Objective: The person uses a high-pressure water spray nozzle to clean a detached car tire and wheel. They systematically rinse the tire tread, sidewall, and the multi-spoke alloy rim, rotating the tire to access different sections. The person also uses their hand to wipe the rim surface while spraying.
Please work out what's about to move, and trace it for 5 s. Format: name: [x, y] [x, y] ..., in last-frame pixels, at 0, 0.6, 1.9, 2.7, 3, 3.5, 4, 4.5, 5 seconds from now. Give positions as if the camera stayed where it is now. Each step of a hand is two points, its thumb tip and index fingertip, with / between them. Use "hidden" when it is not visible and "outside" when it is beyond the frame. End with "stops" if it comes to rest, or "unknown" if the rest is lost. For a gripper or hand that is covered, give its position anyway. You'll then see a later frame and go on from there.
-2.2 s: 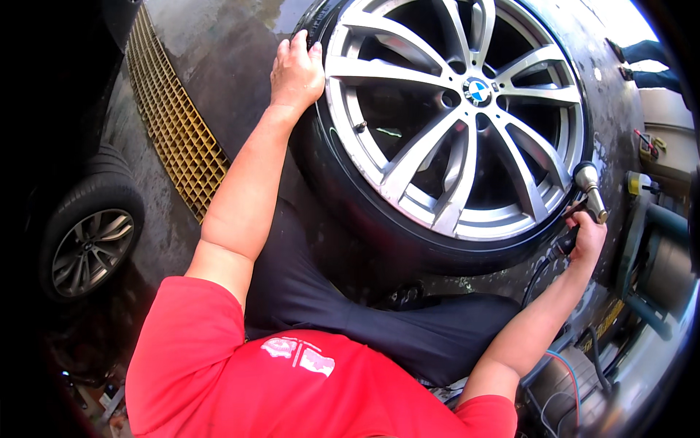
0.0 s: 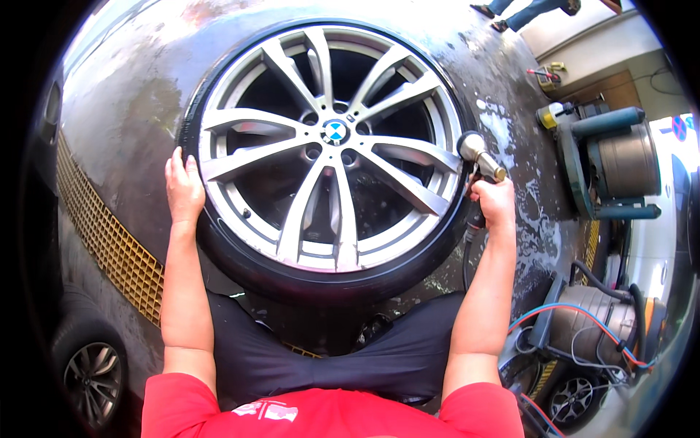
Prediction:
metal water spray nozzle with hose: [483, 160] [487, 161] [488, 158] [489, 158] [487, 155] [310, 206] [292, 196] [289, 203] [280, 197]
left hand: [188, 158]/[178, 147] [196, 159]/[181, 148] [195, 155]/[181, 146] [193, 155]/[179, 144] [192, 155]/[179, 145] [201, 154]/[184, 144] [198, 153]/[181, 148] [205, 152]/[180, 147] [198, 154]/[181, 146]
right hand: [476, 185]/[472, 177] [479, 186]/[475, 177] [481, 182]/[477, 174] [482, 183]/[476, 173] [481, 181]/[476, 171] [332, 239]/[315, 228] [314, 244]/[299, 211] [312, 247]/[293, 216] [302, 245]/[290, 208]

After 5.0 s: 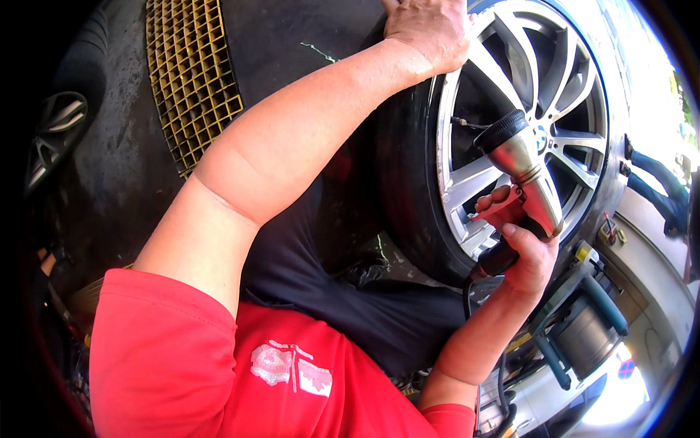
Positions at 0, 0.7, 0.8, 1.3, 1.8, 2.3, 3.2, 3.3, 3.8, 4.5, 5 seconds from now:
metal water spray nozzle with hose: [527, 175] [534, 177] [535, 180] [534, 179] [570, 251] [561, 271] [561, 267] stops
left hand: [470, 18]/outside [471, 21]/outside [473, 20]/outside [464, 17]/outside [458, 11]/outside [448, 2]/outside [444, 71]/[450, 69] [438, 90]/[445, 88] [435, 105]/[439, 100] stops
right hand: [512, 234]/[513, 183] [517, 239]/[515, 185] [519, 239]/[519, 185] [518, 241]/[519, 187] [551, 263]/[557, 254] [544, 278]/[547, 272] [545, 273]/[546, 271] stops

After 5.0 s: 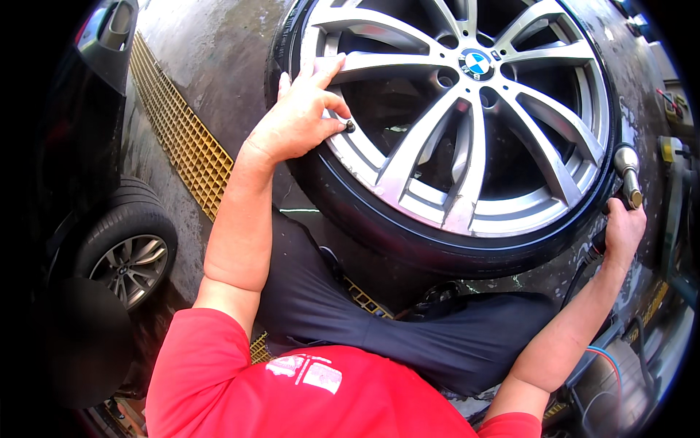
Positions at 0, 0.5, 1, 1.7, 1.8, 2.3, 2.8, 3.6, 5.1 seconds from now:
left hand: [339, 124]/[339, 119] [346, 122]/[343, 116] [305, 73]/[306, 64] [282, 49]/[282, 46] [283, 49]/[283, 47] [282, 51]/[282, 49] [275, 55]/[276, 51] [270, 51]/[274, 47] [272, 47]/[274, 42]

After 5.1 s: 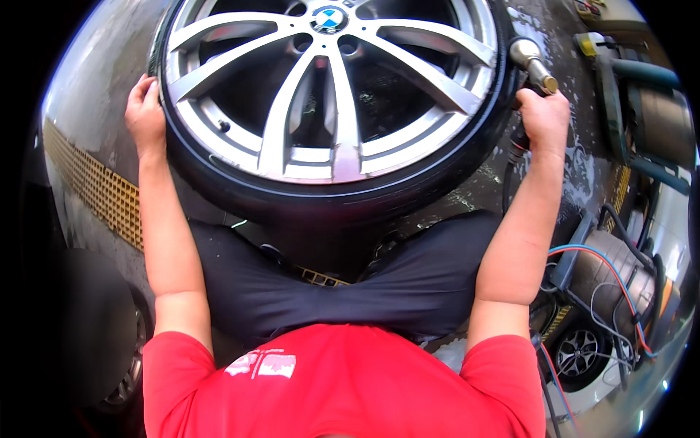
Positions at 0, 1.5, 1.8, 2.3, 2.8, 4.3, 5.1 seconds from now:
BMW alloy wheel with black tire: [328, 20] [328, 20] [328, 20] [328, 20] [328, 20] [328, 20] [340, 38]
metal water spray nozzle with hose: [535, 67] [541, 73] [538, 71] [534, 72] [525, 72] [529, 64] [520, 91]
left hand: [151, 82]/[153, 77] [168, 76]/[167, 74] [164, 78]/[164, 76] [162, 80]/[161, 78] [163, 85]/[162, 81] [156, 87]/[151, 87] [164, 100]/[159, 108]
right hand: [523, 91]/[527, 89] [530, 95]/[532, 92] [528, 95]/[530, 90] [523, 94]/[527, 93] [507, 97]/[515, 101] [515, 77]/[546, 72] [502, 99]/[536, 95]

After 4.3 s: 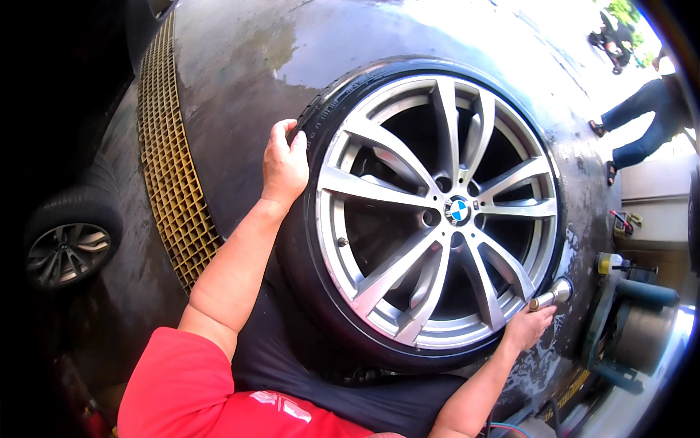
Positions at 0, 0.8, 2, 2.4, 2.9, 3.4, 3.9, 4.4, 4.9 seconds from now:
BMW alloy wheel with black tire: [457, 210] [448, 220] [434, 220] [421, 220] [382, 210] [423, 204] stops
metal water spray nozzle with hose: [549, 298] [531, 312] [530, 309] [531, 308] [523, 346] [523, 373] [529, 369] [534, 354] [522, 408]
left hand: [299, 134]/[292, 125] [293, 148]/[279, 144] [274, 141]/[263, 138] unknown
right hand: [534, 304]/[557, 307] [516, 314]/[541, 318] [512, 311]/[539, 315] [511, 310]/[539, 313] [508, 364]/[515, 351] [514, 398]/[528, 374] [521, 394]/[534, 370] [520, 401]/[535, 364] [538, 327]/[533, 333]

